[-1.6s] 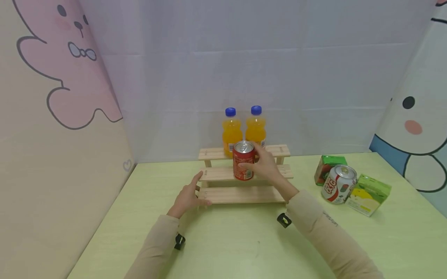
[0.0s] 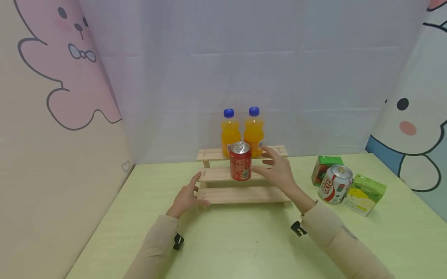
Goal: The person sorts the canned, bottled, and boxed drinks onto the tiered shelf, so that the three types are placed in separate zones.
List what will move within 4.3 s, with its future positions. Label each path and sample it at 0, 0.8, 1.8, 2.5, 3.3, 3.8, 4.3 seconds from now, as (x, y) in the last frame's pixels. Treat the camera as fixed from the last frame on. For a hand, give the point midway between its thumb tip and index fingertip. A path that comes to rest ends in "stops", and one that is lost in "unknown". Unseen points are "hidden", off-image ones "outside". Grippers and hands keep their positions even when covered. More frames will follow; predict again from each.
right hand: (255, 157) (274, 164) (312, 174) (337, 184) (340, 181) (336, 178) (338, 177)

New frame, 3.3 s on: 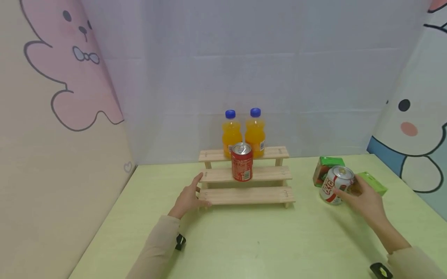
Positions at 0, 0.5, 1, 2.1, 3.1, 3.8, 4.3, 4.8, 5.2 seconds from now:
silver diet cola can: (337, 185) (336, 185) (335, 185) (333, 185) (317, 179) (305, 174) (296, 168) (287, 163) (280, 161)
right hand: (341, 182) (338, 179) (340, 178) (337, 177) (320, 172) (308, 166) (297, 160) (288, 156) (281, 154)

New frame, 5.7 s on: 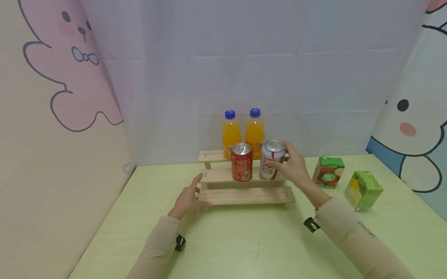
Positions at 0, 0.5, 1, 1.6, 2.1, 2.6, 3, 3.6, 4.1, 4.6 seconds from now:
right hand: (271, 152) (266, 152) (265, 152) (267, 153) (281, 154) (294, 159) (304, 162) (319, 162) (328, 161) (330, 159)

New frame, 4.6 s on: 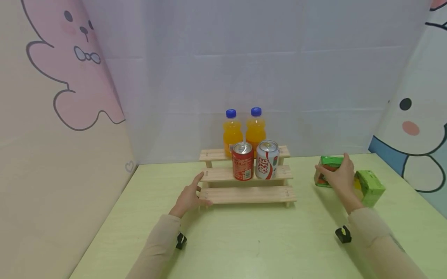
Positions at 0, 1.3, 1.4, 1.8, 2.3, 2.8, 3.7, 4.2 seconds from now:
green and red juice box: (328, 170) (327, 172) (327, 172) (326, 172) (324, 172) (319, 175) (312, 181) (302, 186)
right hand: (331, 158) (332, 160) (332, 160) (331, 159) (328, 159) (323, 161) (311, 168) (299, 174)

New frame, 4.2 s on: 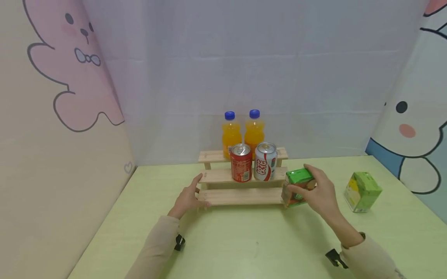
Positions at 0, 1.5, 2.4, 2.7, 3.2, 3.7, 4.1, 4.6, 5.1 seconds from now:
green and red juice box: (298, 186) (267, 191) (252, 192) (249, 192) (244, 190) (239, 187) stops
right hand: (296, 175) (263, 181) (249, 181) (246, 181) (245, 182) (240, 179) (239, 178) (242, 178) (249, 183)

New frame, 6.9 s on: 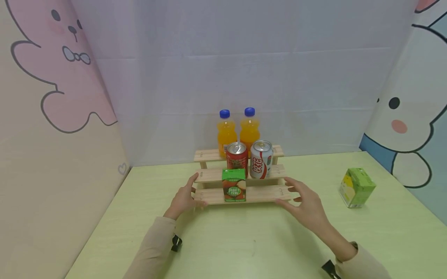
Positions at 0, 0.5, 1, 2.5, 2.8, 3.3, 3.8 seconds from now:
right hand: (279, 189) (292, 190) (312, 187) (365, 182) stops

